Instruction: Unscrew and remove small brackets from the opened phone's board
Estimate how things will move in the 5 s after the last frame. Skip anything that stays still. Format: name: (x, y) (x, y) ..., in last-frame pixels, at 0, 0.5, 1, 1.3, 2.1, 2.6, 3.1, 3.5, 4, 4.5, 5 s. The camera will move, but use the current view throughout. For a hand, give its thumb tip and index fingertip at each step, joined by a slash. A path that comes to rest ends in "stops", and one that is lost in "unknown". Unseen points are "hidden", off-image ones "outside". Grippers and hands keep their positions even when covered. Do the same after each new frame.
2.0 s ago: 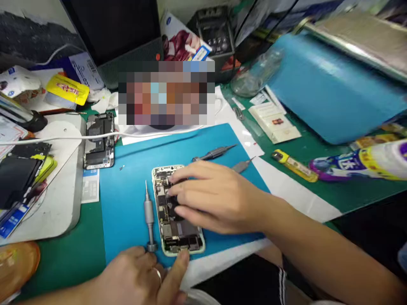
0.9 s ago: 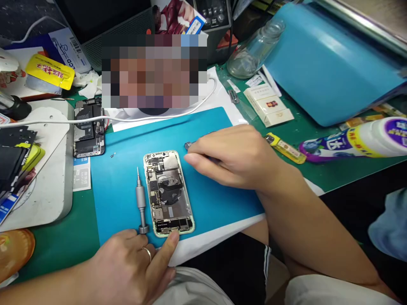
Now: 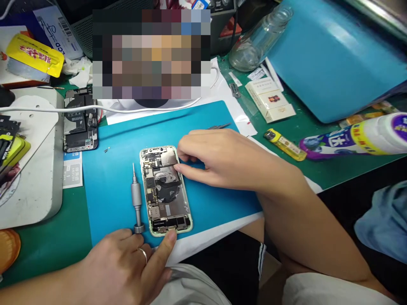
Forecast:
right hand: (178, 164)/(190, 165) (164, 192)/(154, 189) (163, 194)/(152, 187) (163, 200)/(153, 189) (183, 279)/(176, 209) (178, 273)/(172, 207) (193, 270)/(171, 191) (187, 270)/(169, 195) (190, 262)/(169, 192) (166, 181)/(156, 181) (168, 182)/(152, 180)

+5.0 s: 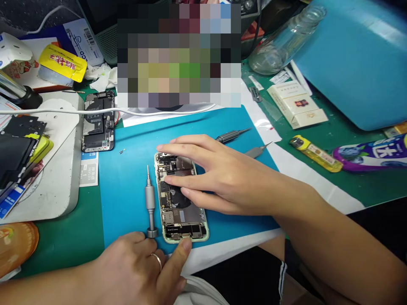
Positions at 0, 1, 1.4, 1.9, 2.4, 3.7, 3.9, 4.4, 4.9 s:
right hand: (185, 185)/(168, 183) (181, 188)/(165, 171) unknown

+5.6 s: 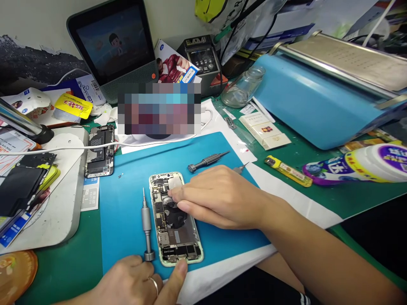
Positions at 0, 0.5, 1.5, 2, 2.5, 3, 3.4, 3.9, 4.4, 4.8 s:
light gray precision screwdriver: (238, 170) (238, 170) (238, 170) (220, 184) (210, 208) (209, 208) (203, 217) (193, 235) (201, 238) (216, 265)
left hand: (183, 300)/(183, 263) (184, 304)/(184, 265) (180, 298)/(184, 264) (180, 304)/(187, 267) (179, 298)/(185, 262) (179, 297)/(185, 263) outside/(189, 267) (181, 304)/(188, 266) outside/(189, 270) outside/(190, 302)
right hand: (180, 203)/(177, 203) (180, 205)/(176, 204) (216, 176)/(202, 177) (218, 184)/(210, 184) (197, 208)/(183, 189) (197, 213)/(183, 188) (200, 249)/(182, 201) (177, 242)/(165, 210) (184, 271)/(176, 209) (189, 274)/(191, 231)

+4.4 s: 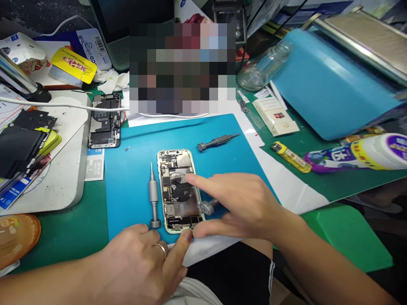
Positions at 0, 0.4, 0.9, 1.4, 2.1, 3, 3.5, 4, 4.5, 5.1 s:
opened white phone: (181, 191) (179, 190) (181, 180) (183, 179) stops
light gray precision screwdriver: (209, 207) (223, 240) (239, 238) (236, 231) (229, 179) (267, 175) (230, 180) (252, 178) (248, 175) (248, 175)
left hand: (185, 267)/(192, 236) (188, 283)/(192, 260) (185, 276)/(193, 245) (179, 251)/(192, 219) (183, 246)/(171, 195) (183, 250)/(175, 194) (184, 254)/(192, 216) (188, 270)/(202, 246) (186, 265)/(203, 233) (184, 265)/(202, 233)
right hand: (191, 234)/(185, 181) (193, 238)/(197, 202) (217, 209)/(205, 199) (202, 213)/(205, 186) (198, 175)/(197, 144) (223, 176)/(222, 166) (219, 170)/(216, 170) (246, 156)/(238, 160) (240, 155)/(231, 150) (217, 140)/(204, 138)

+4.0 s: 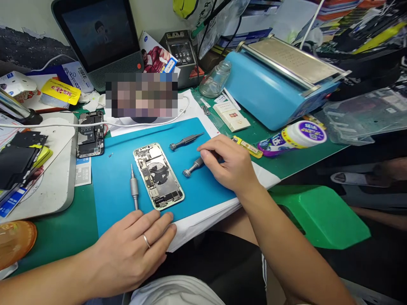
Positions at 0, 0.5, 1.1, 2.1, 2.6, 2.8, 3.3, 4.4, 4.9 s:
light gray precision screwdriver: (196, 165) (193, 163) (193, 163) (193, 163) (193, 163) (193, 163) (194, 164) (206, 158) (191, 151)
dark gray precision screwdriver: (186, 141) (186, 141) (178, 143) (188, 160) (183, 142) (176, 146) (179, 132) stops
left hand: (166, 249)/(177, 228) (165, 246)/(176, 217) (163, 246)/(176, 217) (162, 244)/(176, 217) (163, 243)/(176, 217) (163, 243)/(176, 217) (163, 242)/(176, 217) (160, 244)/(174, 218) (159, 244)/(174, 218)
right hand: (202, 151)/(198, 155) (199, 151)/(192, 148) (183, 141)/(174, 141) (190, 161)/(181, 160) (186, 142)/(177, 146) (182, 145)/(177, 147) (199, 157)/(191, 155) (203, 145)/(197, 149) (184, 137)/(176, 140)

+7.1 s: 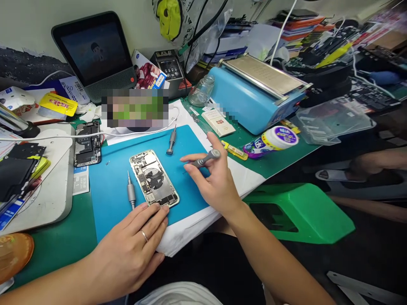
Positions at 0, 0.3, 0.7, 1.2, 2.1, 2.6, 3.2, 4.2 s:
light gray precision screwdriver: (203, 161) (200, 167) (192, 181) (187, 183) (191, 187) (188, 188) (190, 188) (198, 182)
left hand: (162, 249)/(172, 221) (161, 249)/(173, 220) (161, 250)/(176, 218) (171, 263)/(175, 211) (168, 259)/(175, 212) (167, 257)/(174, 212) (166, 256)/(174, 212) unknown
right hand: (187, 165)/(205, 133) (184, 176)/(203, 147) (182, 186)/(200, 163) (179, 190)/(196, 170) (184, 192)/(199, 178) (183, 191)/(197, 176) (190, 191)/(200, 174) (188, 189)/(212, 167)

